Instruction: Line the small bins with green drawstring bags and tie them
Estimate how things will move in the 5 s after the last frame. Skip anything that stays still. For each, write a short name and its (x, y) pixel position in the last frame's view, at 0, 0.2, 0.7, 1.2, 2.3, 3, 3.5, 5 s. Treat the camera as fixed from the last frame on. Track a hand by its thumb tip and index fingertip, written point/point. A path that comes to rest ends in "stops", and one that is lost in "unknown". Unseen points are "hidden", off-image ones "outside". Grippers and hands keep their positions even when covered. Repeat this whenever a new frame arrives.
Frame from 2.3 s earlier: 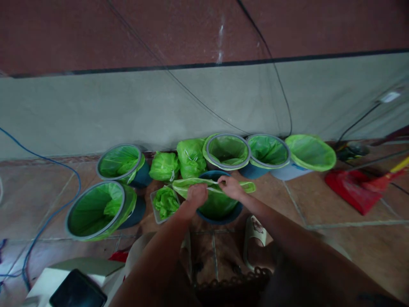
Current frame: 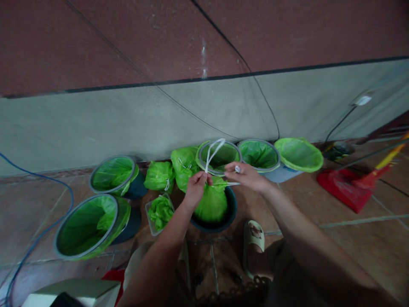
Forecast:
right hand: (224, 174)/(226, 171) (226, 191)/(229, 192) (220, 176)/(226, 185) (223, 166)/(217, 176) (214, 183)/(212, 184) (215, 188)/(219, 187) (219, 185)/(224, 187) (219, 184)/(224, 188)

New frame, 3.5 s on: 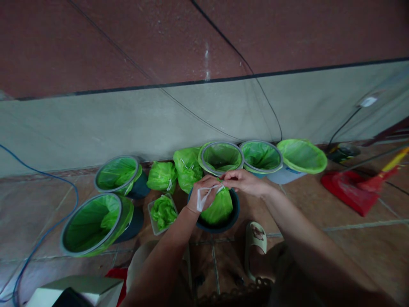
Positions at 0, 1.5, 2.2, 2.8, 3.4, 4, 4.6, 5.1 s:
left hand: (222, 186)/(223, 189) (222, 184)/(218, 186) (220, 182)/(216, 184) (217, 189)/(216, 188) (218, 186)/(216, 183) (222, 189)/(219, 188) (220, 188)/(218, 186) (208, 186)/(209, 188)

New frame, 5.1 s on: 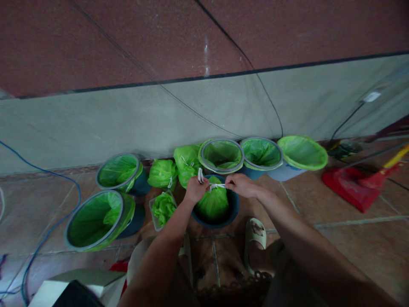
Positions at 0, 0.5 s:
left hand: (207, 183)/(208, 185) (216, 197)/(215, 200)
right hand: (226, 186)/(227, 189) (218, 184)/(216, 183)

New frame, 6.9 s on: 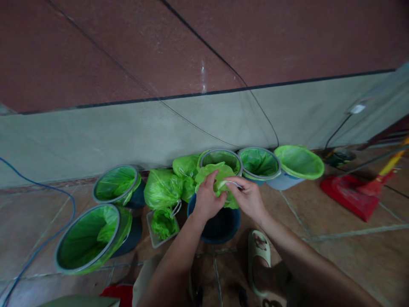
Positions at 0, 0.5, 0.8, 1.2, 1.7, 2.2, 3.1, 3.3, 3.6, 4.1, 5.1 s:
empty green drawstring bag: (217, 182) (218, 183) (211, 184) (212, 190) (215, 192) (222, 136) (255, 294) (245, 273) (238, 266) (223, 241) outside
left hand: (222, 191)/(218, 172) (182, 185)/(185, 167) (176, 183)/(179, 169) (177, 182)/(180, 169) (161, 184)/(164, 177) (138, 200)/(134, 186) (159, 266)/(158, 248) (148, 241)/(146, 238) (127, 230)/(128, 225) (132, 222)/(129, 217) outside
right hand: (227, 184)/(222, 183) (259, 178)/(248, 170) (246, 177)/(248, 166) (246, 185)/(237, 180) (257, 179)/(254, 174) (319, 209)/(317, 199) outside/(328, 273) (328, 272)/(334, 268) (338, 241)/(342, 241) (305, 299)/(299, 301) (222, 247)/(214, 256)

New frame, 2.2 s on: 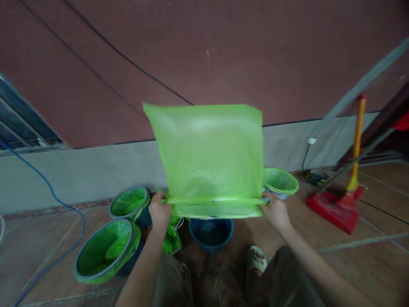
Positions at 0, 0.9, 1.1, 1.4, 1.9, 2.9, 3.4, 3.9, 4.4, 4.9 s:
empty green drawstring bag: (211, 162) (234, 254) (230, 247) (224, 239) (216, 229) (162, 305) (163, 297) (185, 282) (195, 285) (192, 276)
left hand: (163, 200)/(161, 192) (176, 237)/(174, 232) (167, 229)/(166, 228) (156, 220)/(155, 218) (155, 219)/(153, 216) (136, 278)/(141, 269) (122, 288)/(128, 277) (137, 268)/(139, 260) (138, 268)/(139, 266) (145, 266)/(142, 262)
right hand: (267, 201)/(266, 195) (286, 254)/(278, 242) (279, 241)/(285, 241) (279, 219)/(282, 219) (268, 262)/(266, 266) (218, 241)/(212, 253) (212, 235)/(202, 241) (239, 217)/(232, 223) (246, 217)/(245, 218) (248, 223)/(246, 209)

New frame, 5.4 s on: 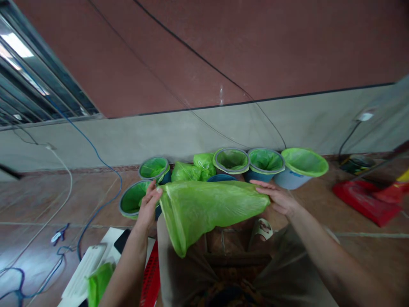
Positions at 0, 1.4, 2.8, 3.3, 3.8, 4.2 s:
empty green drawstring bag: (208, 208) (208, 185) (225, 199) (225, 195) (226, 194) (228, 190)
left hand: (162, 190)/(163, 191) (195, 169)/(195, 164) unknown
right hand: (254, 189)/(249, 182) (236, 184)/(235, 182) (242, 194)/(241, 187) (239, 181)/(239, 183) (238, 188)/(240, 187) (236, 181)/(235, 169)

